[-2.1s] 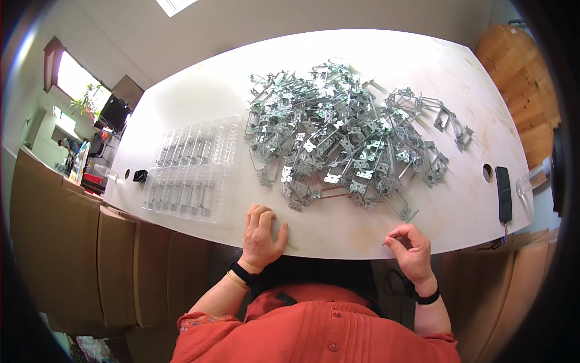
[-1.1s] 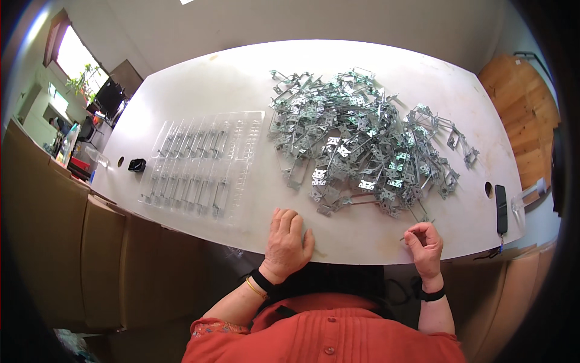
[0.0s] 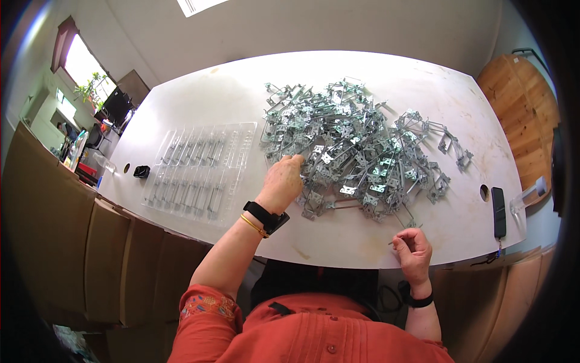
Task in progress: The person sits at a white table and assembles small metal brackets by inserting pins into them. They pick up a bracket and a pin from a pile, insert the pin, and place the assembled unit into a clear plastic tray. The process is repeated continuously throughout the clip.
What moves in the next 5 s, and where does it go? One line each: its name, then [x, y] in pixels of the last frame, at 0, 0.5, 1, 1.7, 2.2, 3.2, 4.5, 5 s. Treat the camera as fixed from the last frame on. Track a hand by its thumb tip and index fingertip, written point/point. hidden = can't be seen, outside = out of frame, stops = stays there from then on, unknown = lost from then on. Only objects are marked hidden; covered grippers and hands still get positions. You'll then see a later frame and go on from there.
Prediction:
metal wire bracket with end plates: hidden hidden [295, 148] [291, 231] [301, 233] [306, 234] [316, 246] [314, 242]
small metal pin: [391, 242] [391, 243] [392, 243] [395, 241] [399, 240] [403, 246] [359, 241] [358, 240]
left hand: [291, 175]/[301, 161] [293, 166]/[299, 157] [287, 161]/[295, 151] [284, 246]/[289, 234] [302, 248]/[300, 229] [297, 240]/[289, 219] [306, 264]/[311, 249] [302, 251]/[306, 240]
right hand: [395, 239]/[399, 237] [395, 240]/[398, 237] [395, 240]/[399, 238] [401, 238]/[405, 235] [404, 237]/[408, 235] [406, 235]/[409, 233] [363, 239]/[367, 234] [363, 238]/[367, 233]

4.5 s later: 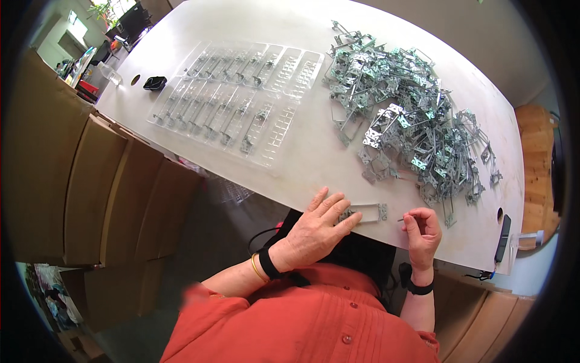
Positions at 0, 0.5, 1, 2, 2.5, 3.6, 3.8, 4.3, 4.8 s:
metal wire bracket with end plates: [362, 213] [365, 208] [370, 203] stops
small metal pin: [401, 219] [401, 217] [401, 207] [390, 196] stops
left hand: [344, 230]/[358, 215] [348, 215]/[359, 204] [354, 200]/[358, 194] [356, 197]/[359, 192] stops
right hand: [406, 217]/[411, 214] [406, 216]/[412, 213] [405, 210]/[412, 205] [394, 200]/[400, 196] stops

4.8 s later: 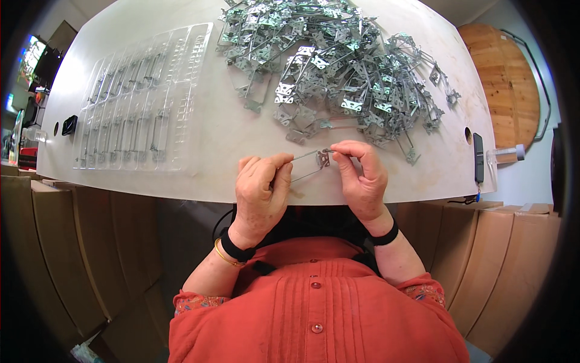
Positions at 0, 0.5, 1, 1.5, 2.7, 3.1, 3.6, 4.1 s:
right hand: [335, 154]/[341, 149] [338, 157]/[344, 154] [334, 159]/[341, 155] [333, 161]/[339, 158] [331, 164]/[336, 159] [331, 163]/[337, 158] [331, 163]/[337, 159] [332, 161]/[341, 155]

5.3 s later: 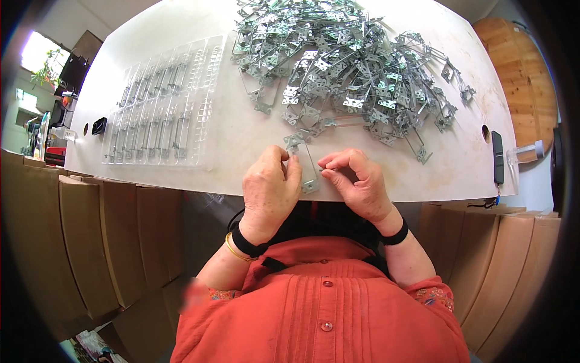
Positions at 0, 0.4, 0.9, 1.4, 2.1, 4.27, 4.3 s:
metal wire bracket with end plates: [302, 164] [289, 165] [290, 163] [309, 171] stops
small metal pin: [322, 171] [327, 166] [329, 164] [344, 150] stops
left hand: [294, 156]/[285, 160] [280, 159]/[278, 154] [298, 172]/[285, 154] [309, 182]/[307, 150] [307, 176]/[308, 166] [317, 183]/[312, 158] [317, 183]/[312, 158]
right hand: [326, 174]/[331, 169] [331, 166]/[335, 160] [334, 164]/[334, 157] [352, 156]/[352, 146] [350, 155]/[349, 147] [345, 156]/[343, 149] [345, 156]/[343, 149]

